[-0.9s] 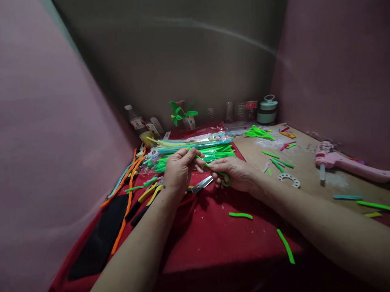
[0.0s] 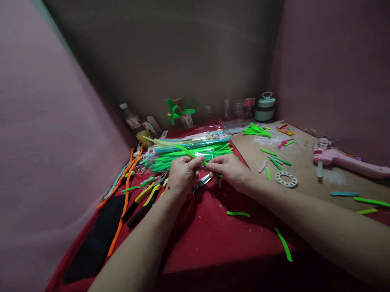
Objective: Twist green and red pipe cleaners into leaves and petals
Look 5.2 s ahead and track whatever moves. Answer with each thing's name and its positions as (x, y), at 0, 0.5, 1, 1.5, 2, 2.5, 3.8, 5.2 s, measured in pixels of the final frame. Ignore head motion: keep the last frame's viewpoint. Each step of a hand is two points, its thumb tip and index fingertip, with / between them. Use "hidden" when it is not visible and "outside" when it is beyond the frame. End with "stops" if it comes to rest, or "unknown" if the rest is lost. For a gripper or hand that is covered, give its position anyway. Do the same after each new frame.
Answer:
long green pipe cleaner: (202, 163) (205, 164) (205, 162) (206, 162) (205, 164) (204, 164) (202, 164) (213, 153)
left hand: (206, 157)/(198, 167) (203, 154)/(193, 165) (201, 153)/(193, 165) (207, 157)/(201, 167) (208, 160)/(202, 169) (205, 160)/(198, 168) (202, 159)/(192, 166) (217, 166)/(214, 173)
right hand: (205, 166)/(210, 174) (209, 164)/(211, 167) (210, 165)/(213, 164) (212, 163)/(214, 165) (208, 170)/(210, 178) (213, 175)/(204, 180) (208, 162)/(206, 166) (209, 156)/(219, 159)

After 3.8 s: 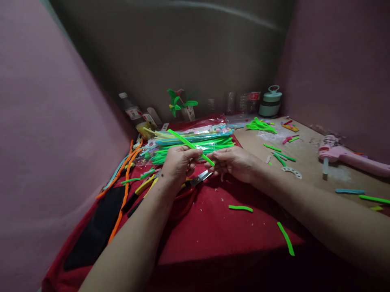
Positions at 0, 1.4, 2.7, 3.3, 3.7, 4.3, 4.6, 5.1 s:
long green pipe cleaner: (204, 157) (217, 146) (210, 152) (210, 154) (209, 156) (210, 153) (210, 156) (206, 158)
left hand: (205, 152)/(195, 158) (220, 159)/(216, 167) (214, 151)/(207, 160) (211, 148)/(203, 155) (210, 150)/(203, 157) (208, 153)/(212, 155) (210, 157)/(209, 159) (210, 161)/(201, 168)
right hand: (211, 156)/(208, 159) (213, 149)/(222, 152) (211, 157)/(214, 161) (209, 157)/(214, 161) (209, 159)/(212, 163) (212, 158)/(217, 161) (213, 161)/(216, 164) (214, 161)/(212, 167)

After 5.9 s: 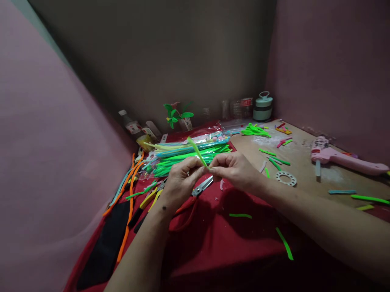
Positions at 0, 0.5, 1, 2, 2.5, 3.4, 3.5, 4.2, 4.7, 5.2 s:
long green pipe cleaner: (206, 166) (205, 165) (209, 167) (209, 177) (210, 174) (208, 174) (208, 174) (209, 179) stops
left hand: (209, 169)/(205, 176) (207, 165)/(204, 171) (204, 170)/(207, 175) (208, 175)/(208, 181) (210, 167)/(206, 171) (205, 165)/(206, 168) (206, 166)/(207, 168) (209, 170)/(207, 174) stops
right hand: (209, 171)/(213, 176) (209, 168)/(209, 173) (210, 170)/(215, 175) (210, 180)/(210, 185) (208, 177)/(209, 179) (202, 178)/(208, 179) (202, 179)/(208, 180) (206, 184)/(207, 186) stops

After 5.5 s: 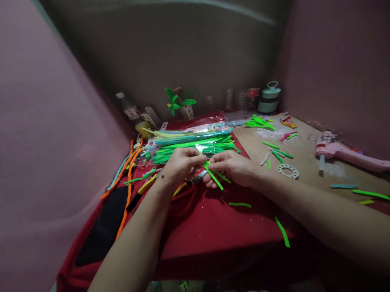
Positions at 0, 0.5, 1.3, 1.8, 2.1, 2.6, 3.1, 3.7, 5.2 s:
long green pipe cleaner: (207, 167) (209, 169) (219, 152) (217, 153) (217, 153) (217, 153) (216, 153) (216, 151) (218, 154)
left hand: (209, 159)/(203, 162) (211, 161)/(204, 165) (218, 164)/(222, 166) (213, 161)/(213, 164) (208, 159)/(209, 164) (210, 161)/(211, 166) (211, 161)/(213, 167) (217, 163)/(211, 145) (218, 164)/(214, 149)
right hand: (206, 168)/(208, 169) (205, 171)/(206, 173) (215, 153)/(218, 152) (213, 150)/(225, 150) (213, 151)/(225, 154) (215, 152)/(223, 157) (215, 153)/(222, 158) (212, 153)/(223, 158) (219, 154)/(223, 152)

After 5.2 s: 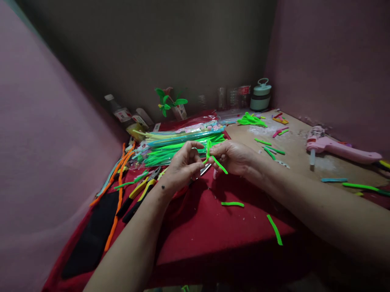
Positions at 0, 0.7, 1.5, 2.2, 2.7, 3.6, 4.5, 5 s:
long green pipe cleaner: (209, 154) (209, 154) (210, 152) (210, 153) (205, 147) (198, 145) (201, 148) (206, 148)
left hand: (209, 164)/(204, 149) (213, 160)/(210, 159) (213, 159)/(207, 165) (211, 158)/(211, 161) (204, 154)/(204, 158) (203, 155)/(201, 160) (203, 156)/(202, 161) (210, 157)/(208, 162)
right hand: (210, 154)/(214, 152) (206, 154)/(215, 156) (209, 144)/(214, 151) (207, 145)/(212, 148) (202, 147)/(209, 152) (204, 146)/(210, 147) (201, 151)/(207, 154) (201, 150)/(208, 150)

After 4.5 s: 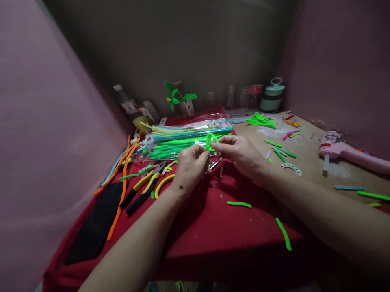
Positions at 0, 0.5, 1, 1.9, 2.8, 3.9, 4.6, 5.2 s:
long green pipe cleaner: (210, 144) (216, 144) (217, 149) (218, 147) (218, 154) (215, 155) stops
left hand: (212, 153)/(210, 157) (219, 154)/(217, 159) (215, 154)/(209, 159) (216, 155)/(213, 159) (222, 164)/(214, 169) (220, 162)/(213, 167) (218, 160)/(216, 166) (216, 160)/(213, 168)

